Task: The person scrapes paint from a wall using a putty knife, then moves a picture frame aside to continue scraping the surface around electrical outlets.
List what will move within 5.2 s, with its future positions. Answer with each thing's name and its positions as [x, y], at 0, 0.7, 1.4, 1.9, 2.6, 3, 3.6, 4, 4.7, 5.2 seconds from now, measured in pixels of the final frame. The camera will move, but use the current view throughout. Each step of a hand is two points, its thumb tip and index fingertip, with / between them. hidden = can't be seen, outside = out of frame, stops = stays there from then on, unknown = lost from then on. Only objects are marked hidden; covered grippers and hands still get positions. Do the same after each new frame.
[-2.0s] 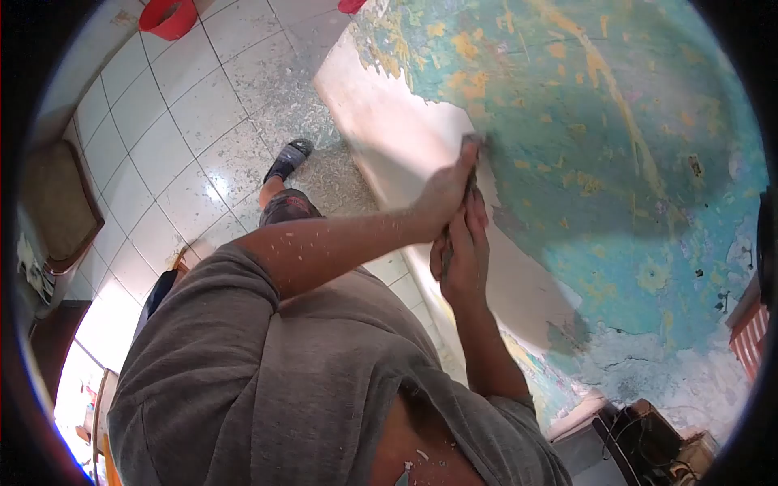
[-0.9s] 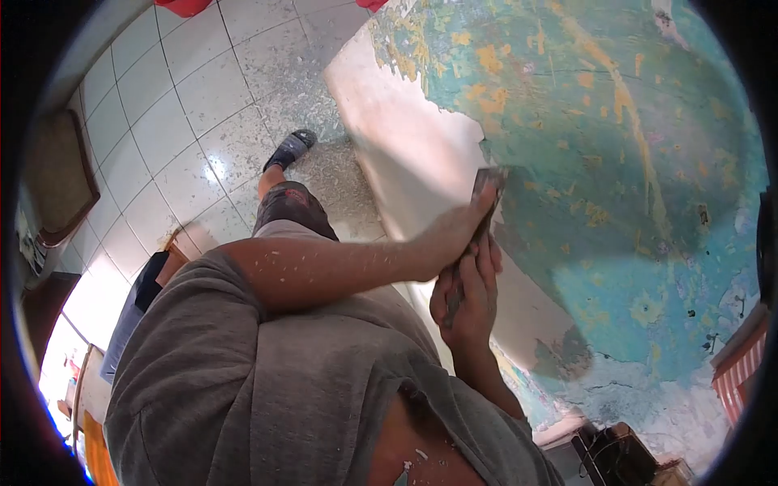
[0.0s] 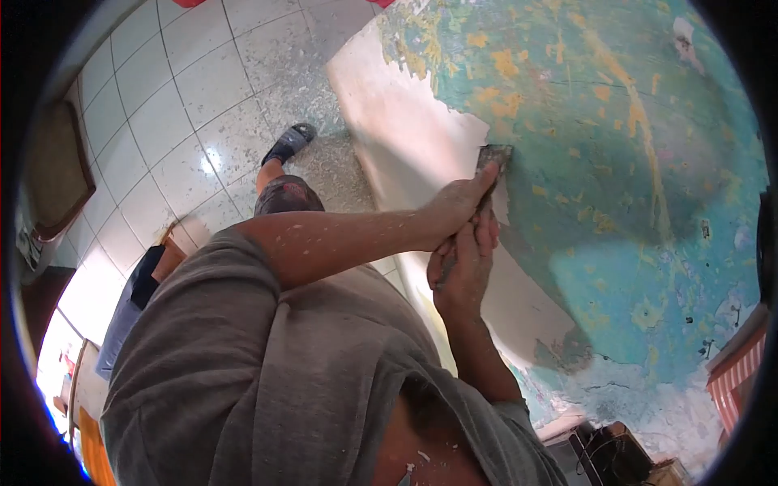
metal putty knife: [484, 194] [474, 171] [470, 176] [472, 193] [475, 173] [449, 218] [521, 324] [556, 350] [654, 400] [634, 389]
left hand: [491, 163]/[487, 225] [478, 130]/[486, 197] [476, 133]/[475, 199] [483, 156]/[475, 217] [478, 129]/[476, 195] [432, 133]/[422, 148] [585, 277]/[647, 254] [617, 273]/[689, 279] [697, 259]/[738, 269] [687, 233]/[730, 251]
right hand: [468, 222]/[474, 194] [459, 201]/[458, 175] [454, 202]/[457, 177] [452, 220]/[464, 189] [458, 194]/[463, 168] [439, 257]/[447, 228] [491, 357]/[508, 326] [512, 367]/[542, 358] [625, 403]/[649, 405] [608, 390]/[631, 391]

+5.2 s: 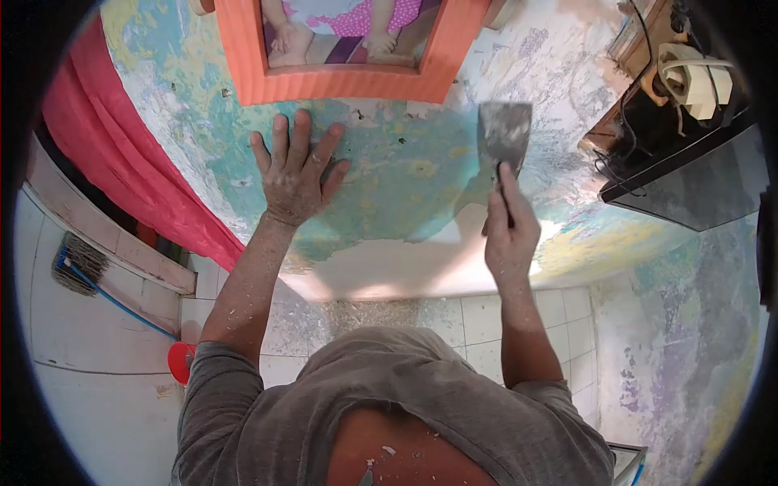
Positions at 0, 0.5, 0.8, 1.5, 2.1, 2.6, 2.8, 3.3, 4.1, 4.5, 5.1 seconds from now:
metal putty knife: [502, 158] [495, 150] [476, 192] [535, 180] [545, 178] [563, 169] [552, 177] [572, 148] [593, 144] [562, 173] [555, 155]
left hand: [343, 159]/[334, 122] [341, 166]/[337, 132] [339, 164]/[335, 129] [343, 165]/[334, 126] [452, 188]/[470, 153] [520, 151]/[551, 119] [535, 131]/[564, 90] [510, 141]/[538, 105] [509, 143]/[541, 114] unknown
right hand: [493, 193]/[503, 161] [490, 180]/[482, 168] [485, 210]/[464, 211] [546, 199]/[531, 180] [548, 203]/[552, 183] [567, 196]/[569, 176] [555, 205]/[558, 183] [578, 172]/[575, 150] [608, 160]/[610, 139] [574, 189]/[576, 168] [557, 183]/[568, 161]

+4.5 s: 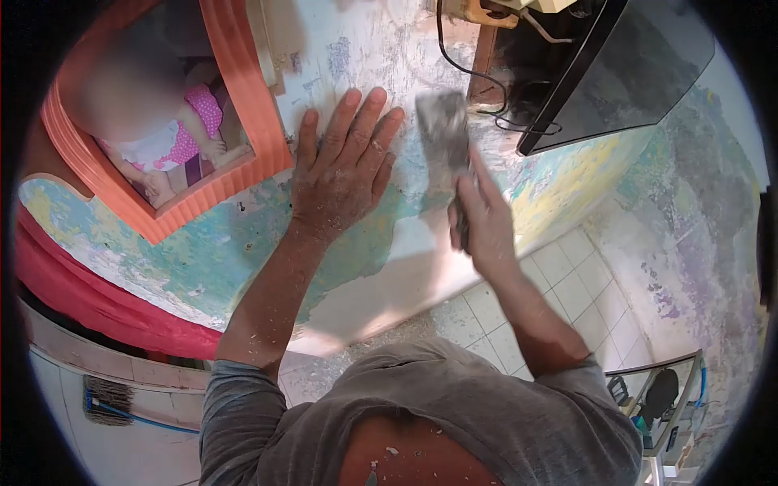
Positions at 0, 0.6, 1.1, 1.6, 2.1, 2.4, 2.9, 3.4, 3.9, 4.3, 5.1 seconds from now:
metal putty knife: [452, 156] [440, 140] [434, 119] [429, 168] [443, 166] [445, 197] [483, 179] [433, 217] [407, 192] [416, 131] [414, 122]
right hand: [467, 167]/[471, 140] [451, 168]/[460, 137] [446, 160]/[448, 127] [434, 210]/[431, 177] [447, 201]/[444, 173] [444, 222]/[444, 194] [479, 200]/[486, 178] [438, 243]/[447, 211] [417, 228]/[416, 183] [427, 200]/[434, 146] [433, 174]/[439, 129]

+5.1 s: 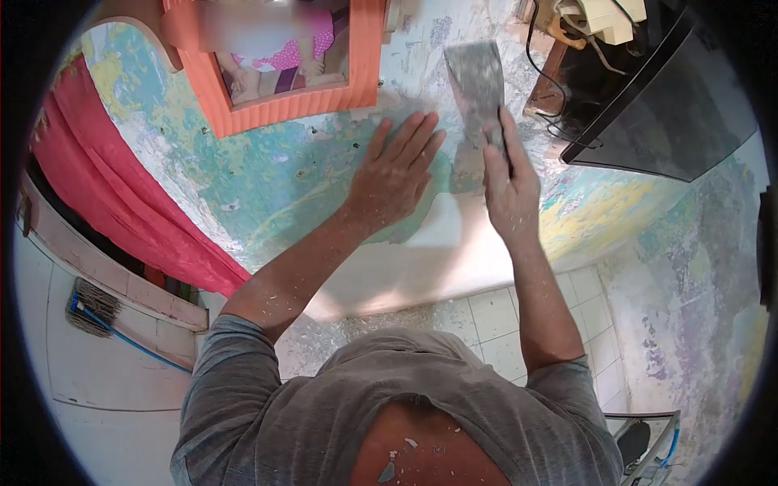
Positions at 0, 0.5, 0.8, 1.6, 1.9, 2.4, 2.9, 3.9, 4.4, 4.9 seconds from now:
metal putty knife: [485, 103] [468, 84] [468, 54] [475, 89] [467, 89] [457, 99] [461, 87] [485, 79] [495, 70] [511, 42]
left hand: [425, 177]/[439, 136] [367, 191]/[376, 151] [327, 181]/[337, 149] [295, 185]/[311, 162] [296, 187]/[309, 167] [297, 192]/[310, 174] stops
right hand: [491, 149]/[503, 115] [474, 133]/[480, 97] [459, 114]/[475, 83] [462, 143]/[499, 98] [470, 147]/[491, 105] [457, 153]/[472, 119] [461, 140]/[478, 108] [483, 129]/[499, 102] [492, 117]/[512, 94] [504, 95]/[520, 73]

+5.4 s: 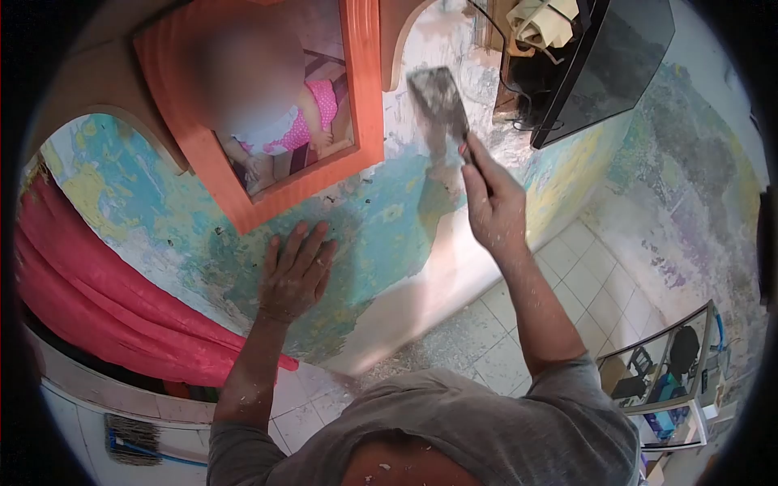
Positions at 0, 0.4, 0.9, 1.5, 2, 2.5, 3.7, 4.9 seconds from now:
metal putty knife: [453, 122] [446, 125] [459, 102] [451, 120] [452, 129] [454, 87] [449, 104] [445, 104]
left hand: [324, 262]/[329, 242] [323, 262]/[329, 242] [323, 261]/[330, 243] [349, 281]/[356, 261] [454, 108]/[483, 130] [463, 65]/[480, 102] [455, 79]/[477, 114] [452, 79]/[467, 110]
right hand: [466, 165]/[472, 132] [457, 170]/[462, 137] [470, 150]/[478, 113] [466, 160]/[449, 133] [478, 164]/[450, 138] [481, 134]/[453, 102] [481, 145]/[453, 118] [475, 147]/[449, 115]

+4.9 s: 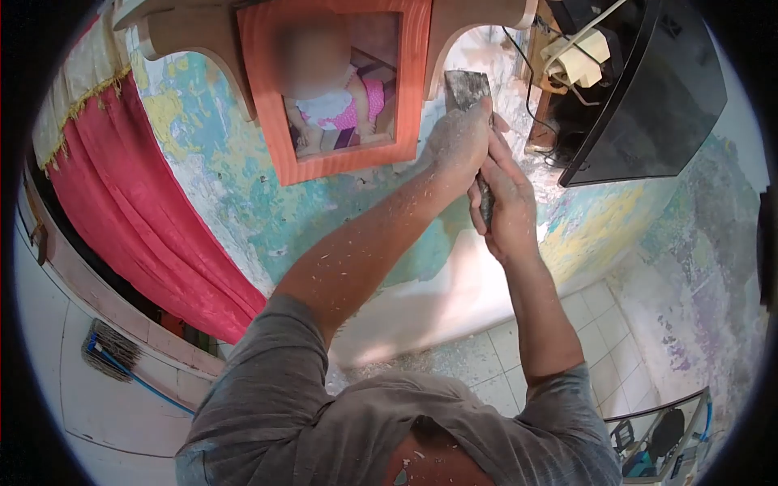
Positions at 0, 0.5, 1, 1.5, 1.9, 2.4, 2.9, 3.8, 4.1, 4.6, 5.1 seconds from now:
metal putty knife: [474, 122] [471, 120] [472, 99] [476, 131] [479, 121] [474, 149] [488, 90] [490, 123] [485, 152] [494, 116] [480, 164]
left hand: [486, 102]/[496, 132] [480, 101]/[491, 131] [477, 76]/[496, 106] [483, 115]/[498, 145] [492, 103]/[500, 135] [486, 130]/[497, 159] [501, 73]/[512, 106] [492, 113]/[496, 140] [496, 137]/[504, 163] [508, 103]/[516, 132] [491, 138]/[501, 167]
right hand: [488, 159]/[475, 131] [487, 158]/[478, 125] [486, 142]/[467, 116] [495, 170]/[480, 141] [493, 159]/[477, 133] [485, 197]/[473, 169] [503, 128]/[486, 103] [507, 162]/[495, 138] [499, 191]/[492, 163] [510, 163]/[492, 142] [499, 194]/[488, 165]

